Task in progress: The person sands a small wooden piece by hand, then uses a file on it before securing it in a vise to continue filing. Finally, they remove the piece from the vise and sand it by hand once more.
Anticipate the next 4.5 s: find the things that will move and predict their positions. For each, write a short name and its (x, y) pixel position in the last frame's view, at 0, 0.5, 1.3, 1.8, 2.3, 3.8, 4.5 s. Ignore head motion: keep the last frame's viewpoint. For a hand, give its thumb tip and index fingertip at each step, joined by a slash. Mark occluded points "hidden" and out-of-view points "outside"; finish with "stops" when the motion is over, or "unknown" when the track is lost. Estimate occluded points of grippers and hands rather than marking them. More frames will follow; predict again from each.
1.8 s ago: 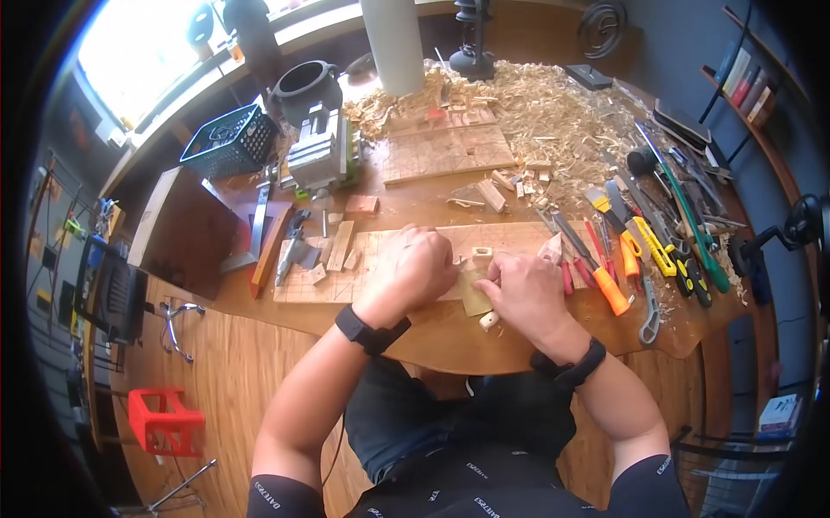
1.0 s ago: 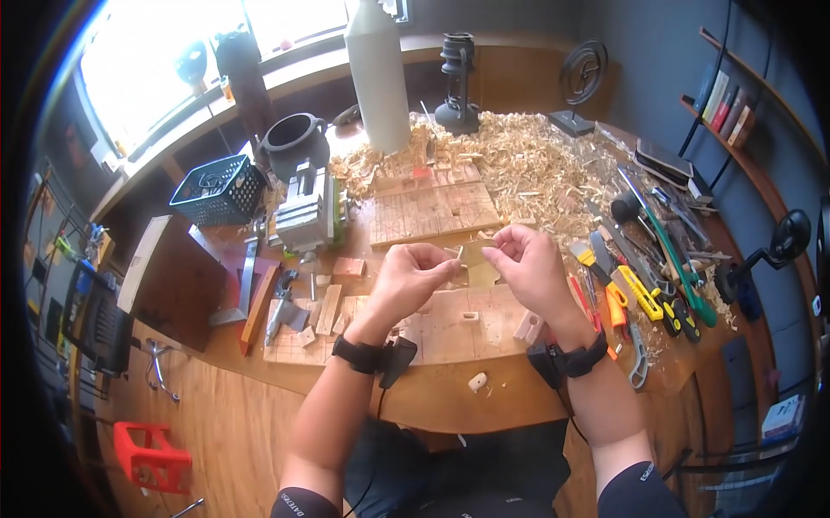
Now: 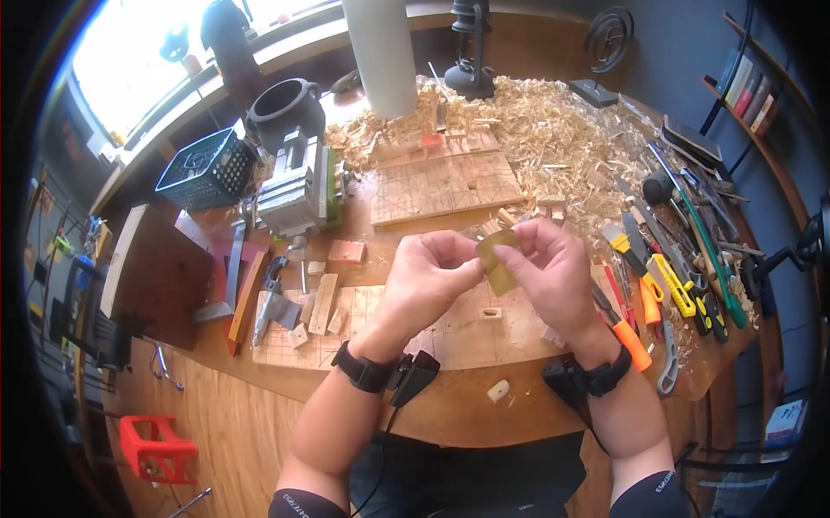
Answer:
yellow-green sandpaper piece: (501, 260) (505, 261) (526, 243) (512, 253) stops
right hand: (500, 245)/(503, 242) (498, 247)/(496, 252) (527, 221)/(517, 229) (513, 232)/(509, 248) (503, 242)/(512, 267) (505, 246)/(507, 260) (507, 246)/(498, 247)

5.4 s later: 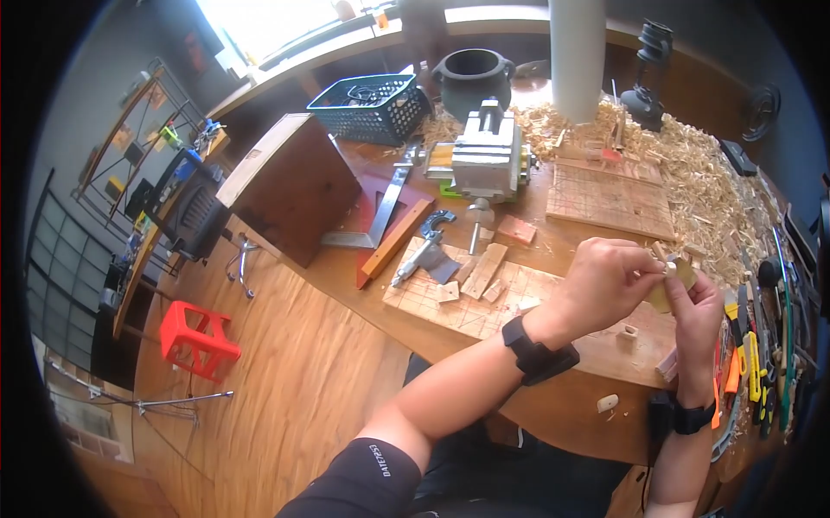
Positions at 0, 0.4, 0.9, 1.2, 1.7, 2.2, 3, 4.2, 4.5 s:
small wooden piece with thin stick: (670, 267) (670, 268) (670, 269) (671, 267) (667, 266) (660, 256) (660, 264) (657, 252) (658, 253)
yellow-green sandpaper piece: (670, 285) (668, 282) (668, 285) (675, 280) (677, 282) (707, 277) (715, 277) (716, 320) (716, 320)
left hand: (659, 275)/(656, 266) (658, 276)/(655, 270) (656, 275)/(655, 269) (656, 275)/(654, 270) (659, 277)/(655, 269) (652, 261)/(649, 260) (650, 269)/(646, 267) (643, 254)/(638, 253) (644, 258)/(639, 256)
right hand: (671, 275)/(666, 272) (676, 273)/(669, 269) (670, 275)/(664, 273) (679, 269)/(671, 267) (672, 270)/(668, 266) (675, 265)/(668, 260) (677, 263)/(682, 296) (692, 354)/(705, 353) (685, 387)/(703, 366)

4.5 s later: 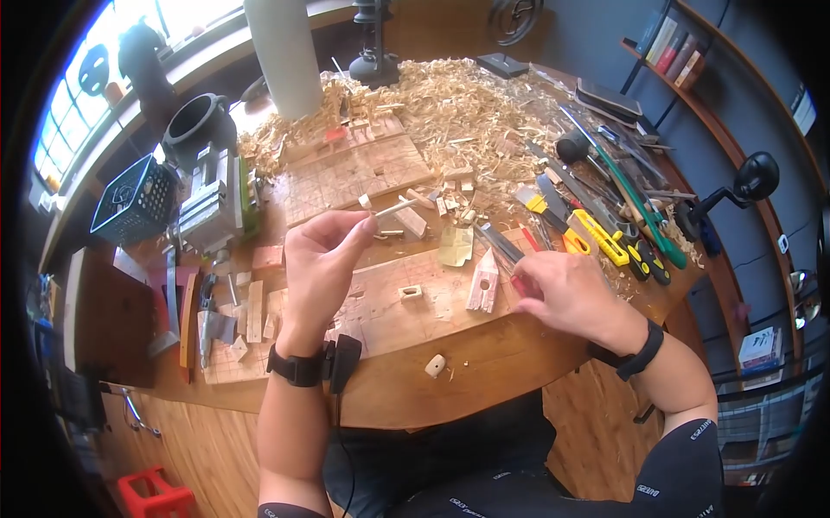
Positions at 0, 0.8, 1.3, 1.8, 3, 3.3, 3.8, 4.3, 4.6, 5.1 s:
small wooden piece with thin stick: (388, 208) (380, 206) (359, 195) (337, 183) (341, 185) (346, 187) stops
red-handled needle file: (508, 264) (522, 247) (495, 227) (467, 221) (465, 196) (475, 179) (478, 181) (524, 156) (522, 164) (566, 132)
rectangular wooden block: (410, 220) (410, 220) (410, 220) (410, 220) (431, 199) (435, 200) (436, 200) (412, 245) stops
right hand: (519, 304)/(524, 276) (538, 270)/(546, 265) (522, 232)/(528, 228) (509, 222)/(515, 218) (495, 196)/(500, 199) (501, 176)/(504, 176) (496, 182)/(498, 181) (536, 156)/(539, 159) (528, 163)/(529, 165) (566, 142)/(567, 143)

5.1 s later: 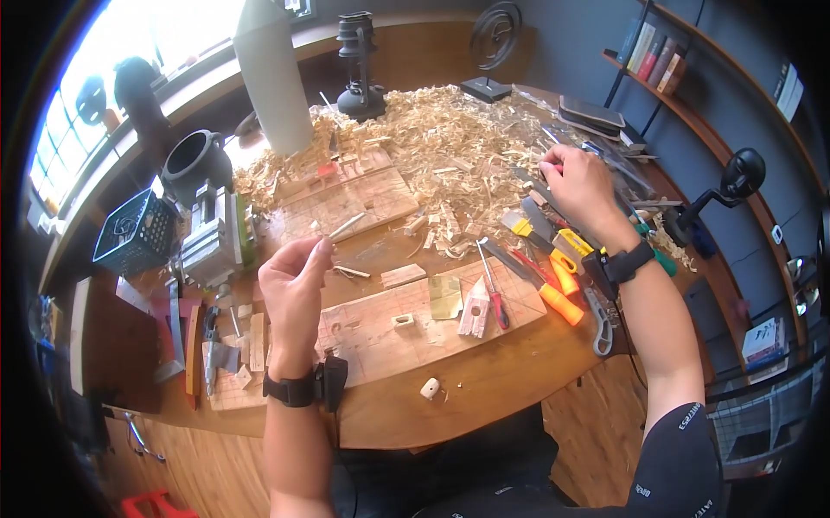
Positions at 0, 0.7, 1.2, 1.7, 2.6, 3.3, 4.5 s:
small wooden piece with thin stick: (341, 228) (340, 227) (339, 224) (336, 224) (313, 216) (343, 230) (342, 229)
red-handled needle file: (541, 159) (552, 184) (500, 207) (427, 410) (385, 190) (495, 197) (475, 191)
rounded wooden piece with hole: (431, 387) (431, 387) (431, 387) (427, 391) (389, 195) stops
left hand: (326, 242)/(330, 242) (324, 242)/(327, 242) (323, 239)/(327, 239) (321, 238)/(325, 238) (302, 233)/(306, 234) (331, 240)/(334, 242) (329, 241)/(331, 242)
right hand: (546, 165)/(547, 166) (563, 179)/(567, 179) (506, 204)/(496, 193) (444, 387)/(429, 381) (389, 198)/(391, 183) (503, 199)/(501, 193) (482, 188)/(479, 188)

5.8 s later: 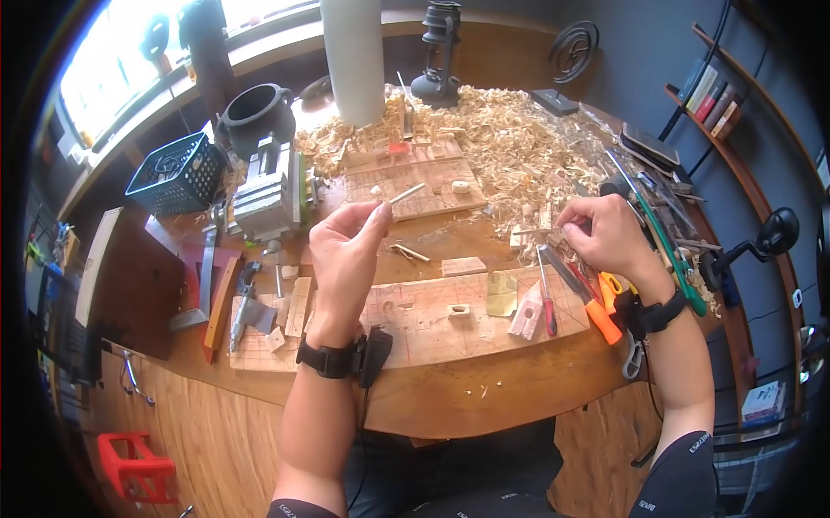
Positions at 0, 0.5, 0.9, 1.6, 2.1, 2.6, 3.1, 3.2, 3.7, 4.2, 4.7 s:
small wooden piece with thin stick: (401, 196) (403, 195) (403, 196) (405, 198) (404, 196) (444, 214) (448, 222) (451, 227) (458, 231) (455, 231) (467, 247)
red-handled needle file: (552, 229) (556, 223) (565, 230) (504, 264) (501, 235) (426, 245) (355, 255) (353, 258) (346, 269) (342, 271) (373, 276)
rectangular wooden block: (463, 265) (463, 265) (463, 265) (464, 261) (498, 224) stops
right hand: (568, 227)/(561, 224) (573, 225)/(569, 223) (580, 226)/(577, 225) (526, 260)/(521, 256) (526, 234)/(521, 230) (469, 234)/(463, 230) (344, 237)/(339, 234) (338, 246)/(333, 242) (364, 264)/(357, 261) (360, 263)/(353, 261) (382, 243)/(375, 241)

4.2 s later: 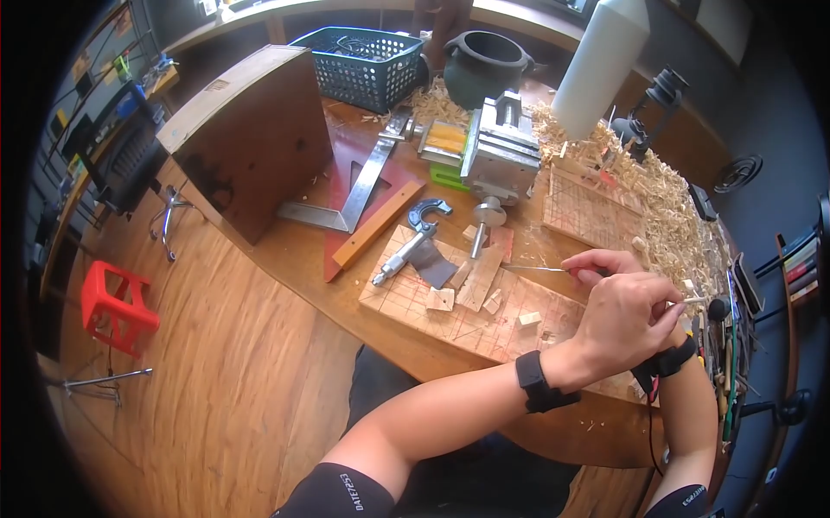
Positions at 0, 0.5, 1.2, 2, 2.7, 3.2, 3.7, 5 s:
small wooden piece with thin stick: (690, 299) (695, 316) (651, 207) (647, 219) (650, 248) (654, 276) (646, 295) (645, 304)
red-handled needle file: (554, 269) (569, 287) (621, 316) (669, 332) (681, 291) (650, 323) (645, 331) hidden
left hand: (677, 304)/(674, 299) (680, 318)/(678, 310) (639, 213)/(633, 212) (635, 226)/(628, 225) (642, 250)/(633, 250) (646, 274)/(637, 272) (641, 291)/(629, 292) (637, 300)/(625, 300)
right hand: (580, 273)/(567, 265) (595, 263)/(585, 256) (648, 310)/(636, 309) (688, 336)/(681, 332) (693, 298)/(689, 296) (667, 337)/(664, 330) (686, 320)/(683, 325) (662, 321)/(665, 321)

